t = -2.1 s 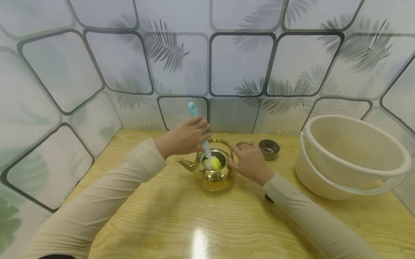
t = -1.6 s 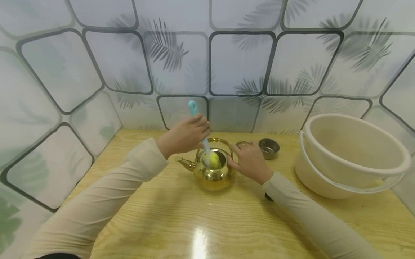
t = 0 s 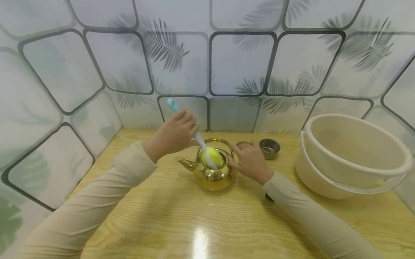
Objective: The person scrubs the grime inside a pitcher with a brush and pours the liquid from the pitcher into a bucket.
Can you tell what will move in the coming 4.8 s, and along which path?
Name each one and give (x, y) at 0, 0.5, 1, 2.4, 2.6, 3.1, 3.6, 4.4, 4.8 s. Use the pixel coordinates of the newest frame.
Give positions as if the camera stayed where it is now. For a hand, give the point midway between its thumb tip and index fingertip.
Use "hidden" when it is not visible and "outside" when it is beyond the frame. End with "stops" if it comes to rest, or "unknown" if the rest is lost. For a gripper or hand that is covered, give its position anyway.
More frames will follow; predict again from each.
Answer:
blue-handled yellow sponge brush: (195, 133) (191, 133) (184, 136) (178, 137) (175, 136) (171, 139) (168, 143) (158, 142) (148, 137)
left hand: (196, 136) (191, 136) (184, 137) (175, 139) (173, 138) (168, 140) (165, 142) (153, 142) (144, 138)

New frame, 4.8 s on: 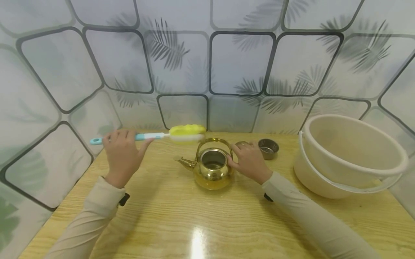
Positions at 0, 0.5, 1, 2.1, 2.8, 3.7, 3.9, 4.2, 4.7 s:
blue-handled yellow sponge brush: (148, 136) (138, 137) (135, 139) (139, 145) (140, 146) (139, 155) (140, 158) (141, 159) (142, 161)
left hand: (144, 137) (135, 139) (134, 143) (137, 149) (137, 150) (134, 160) (133, 162) stops

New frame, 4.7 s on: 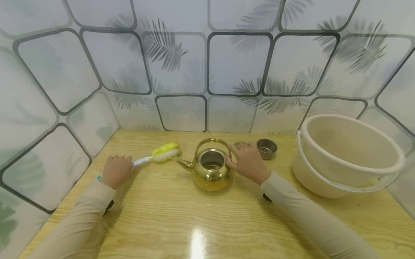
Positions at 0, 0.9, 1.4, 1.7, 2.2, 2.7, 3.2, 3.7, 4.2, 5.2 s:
left hand: (132, 167) (137, 158) (148, 151) (163, 149) (184, 155) (193, 160) (195, 164) (198, 167) (200, 168) (199, 170)
right hand: (227, 150) (227, 150) (227, 150) (227, 151) (227, 151) (228, 152) (227, 155) (227, 164) (226, 166) (225, 168)

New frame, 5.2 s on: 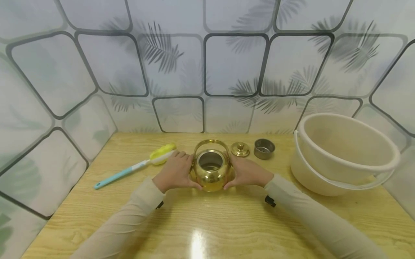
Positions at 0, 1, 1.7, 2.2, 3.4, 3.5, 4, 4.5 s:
gold metal teapot: (211, 170) (211, 170) (215, 159) (214, 148) (223, 106) (228, 104) (260, 96) (297, 99)
left hand: (198, 172) (198, 172) (200, 162) (199, 151) (202, 112) (205, 110) (237, 101) (273, 104)
right hand: (224, 168) (222, 169) (225, 159) (224, 146) (239, 111) (243, 108) (274, 99) (310, 101)

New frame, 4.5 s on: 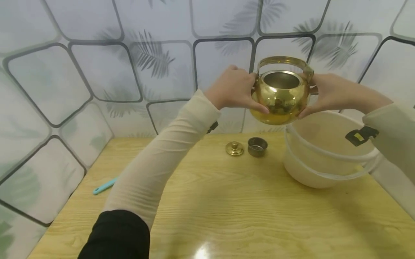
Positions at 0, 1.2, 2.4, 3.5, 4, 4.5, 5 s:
gold metal teapot: (280, 97) (326, 105) (331, 105) (330, 108) (332, 108) (335, 106) (337, 105)
left hand: (259, 103) (303, 112) (307, 110) (306, 110) (308, 110) (310, 107) (310, 105)
right hand: (294, 99) (337, 106) (345, 110) (342, 110) (344, 109) (347, 108) (351, 106)

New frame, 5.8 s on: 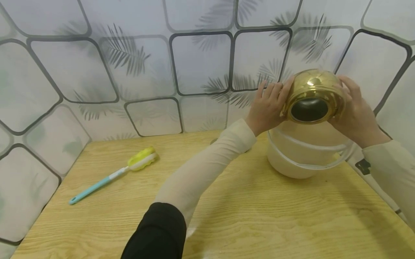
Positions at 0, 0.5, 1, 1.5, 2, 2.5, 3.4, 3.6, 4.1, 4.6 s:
left hand: (290, 97) (289, 98) (290, 96) (289, 92) (286, 90) (287, 90) (288, 88) (289, 88) stops

